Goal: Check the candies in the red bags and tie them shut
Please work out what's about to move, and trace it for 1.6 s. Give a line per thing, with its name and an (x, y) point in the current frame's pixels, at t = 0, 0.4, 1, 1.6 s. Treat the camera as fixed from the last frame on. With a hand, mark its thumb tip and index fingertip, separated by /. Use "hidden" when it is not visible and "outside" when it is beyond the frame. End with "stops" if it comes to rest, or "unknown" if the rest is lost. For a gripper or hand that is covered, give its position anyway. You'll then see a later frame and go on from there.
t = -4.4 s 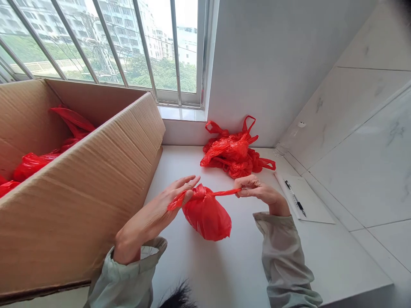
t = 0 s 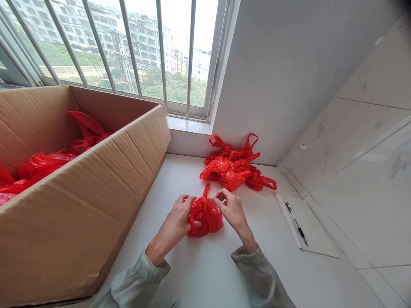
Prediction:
red plastic bag of candies: (205, 216) (198, 224) (200, 220) (204, 223)
left hand: (197, 220)/(201, 202) (186, 219)/(198, 210) (181, 204)/(181, 205) (190, 213)/(195, 204)
right hand: (211, 197)/(215, 202) (198, 210)/(198, 210) (221, 207)/(224, 209) (210, 207)/(206, 200)

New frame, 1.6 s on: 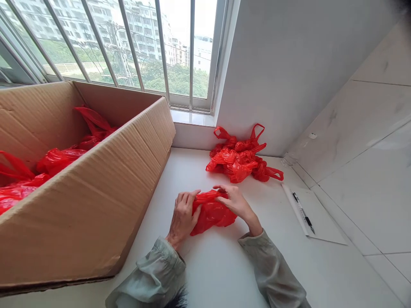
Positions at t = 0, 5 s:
left hand: (197, 202)/(202, 194) (205, 199)/(199, 195)
right hand: (217, 196)/(213, 190) (216, 181)/(211, 184)

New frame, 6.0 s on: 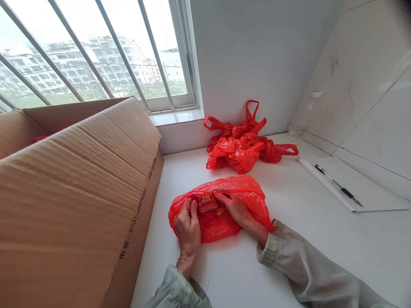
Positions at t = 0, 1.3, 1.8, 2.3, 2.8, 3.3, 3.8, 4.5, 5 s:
red plastic bag of candies: (220, 208) (221, 208) (227, 203) (227, 204) (230, 205) (226, 205) (229, 200) (230, 203) (227, 201)
long pink candy packet: hidden hidden (216, 199) (222, 206) (221, 199) (215, 196) (224, 191) (228, 204) (224, 188)
red and orange patterned candy packet: (207, 204) (212, 195) (215, 192) (219, 189) (216, 188) hidden hidden hidden hidden
left hand: (195, 200)/(198, 210) (206, 201)/(203, 198) (208, 208)/(209, 197) (206, 219)/(214, 206) (210, 205)/(214, 209) (202, 200)/(203, 215) (207, 206)/(211, 207) (207, 209)/(210, 203) (201, 204)/(200, 201)
right hand: (217, 191)/(214, 191) (221, 186)/(222, 194) unknown

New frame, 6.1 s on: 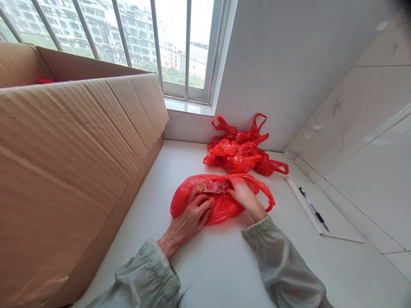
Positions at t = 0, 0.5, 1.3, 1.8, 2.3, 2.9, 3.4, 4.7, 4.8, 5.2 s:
long pink candy packet: (211, 187) (211, 188) (211, 187) (208, 187) (212, 188) (211, 191) (210, 196) hidden hidden hidden
red candy with round white emblem: hidden hidden hidden hidden hidden hidden hidden (221, 189) (218, 192) (214, 198)
left hand: (207, 208)/(211, 211) (208, 211)/(210, 200) (204, 207)/(209, 201) (202, 203)/(209, 196) (202, 201)/(207, 195) (201, 206)/(215, 196) (203, 206)/(211, 197) (208, 203)/(210, 196) (208, 202)/(208, 200) (200, 198)/(204, 203)
right hand: (231, 190)/(224, 185) (233, 190)/(230, 188) (230, 183)/(226, 186) (231, 184)/(226, 184) (231, 186)/(228, 189) (227, 192)/(227, 189) (229, 184)/(228, 187) (220, 199)/(223, 194) (217, 200)/(220, 195) (211, 201)/(209, 195)

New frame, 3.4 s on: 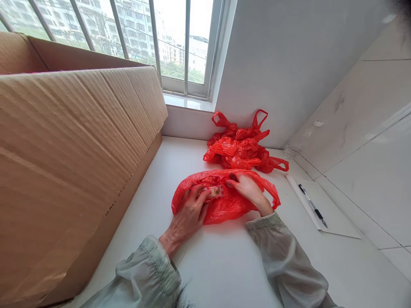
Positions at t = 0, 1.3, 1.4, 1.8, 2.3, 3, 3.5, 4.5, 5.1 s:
red candy with round white emblem: hidden (220, 186) (218, 189) (213, 195) (213, 197) (213, 197) (211, 197) (222, 179) (230, 188)
left hand: (203, 202)/(211, 194) (207, 200)/(209, 192) (207, 198)/(207, 197) (199, 195)/(203, 199) (199, 194)/(203, 200) (205, 195)/(201, 203) (204, 193)/(206, 196) (196, 194)/(203, 189) (208, 204)/(210, 190)
right hand: (228, 181)/(227, 184) (220, 196)/(223, 191) (217, 197)/(219, 192) (211, 198)/(208, 191) (214, 190)/(207, 187) (213, 193)/(207, 185) (215, 197)/(214, 197) (228, 173)/(227, 178) (234, 179)/(228, 183)

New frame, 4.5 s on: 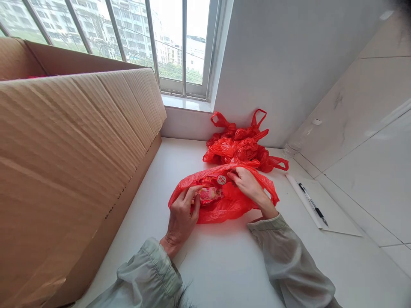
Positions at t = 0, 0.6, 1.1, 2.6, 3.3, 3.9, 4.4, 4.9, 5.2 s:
long pink candy packet: (209, 194) (214, 194) (214, 199) (212, 200) (213, 202) (213, 202) (213, 201) (215, 199) (214, 193)
red candy with round white emblem: (222, 180) (231, 188) (233, 186) hidden hidden hidden hidden hidden hidden
left hand: (196, 195)/(203, 190) (208, 205)/(211, 191) (202, 198)/(207, 197) (203, 198)/(209, 193) (206, 199)/(211, 202) (206, 198)/(211, 202) (207, 201)/(214, 199) (208, 201)/(213, 199) (201, 198)/(209, 192)
right hand: (228, 174)/(227, 179) (234, 180)/(228, 184) (237, 177)/(238, 182) (219, 173)/(215, 175) (219, 173)/(218, 180) (218, 176)/(214, 179) (219, 179)/(216, 177) unknown

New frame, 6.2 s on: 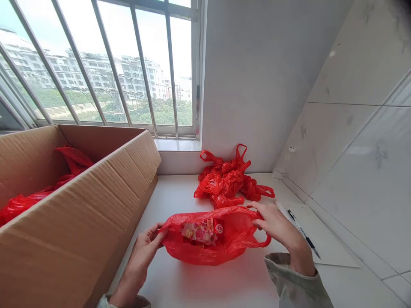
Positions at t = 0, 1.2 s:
left hand: (175, 226)/(172, 234) (170, 238)/(165, 249)
right hand: (254, 217)/(245, 205) (255, 205)/(243, 195)

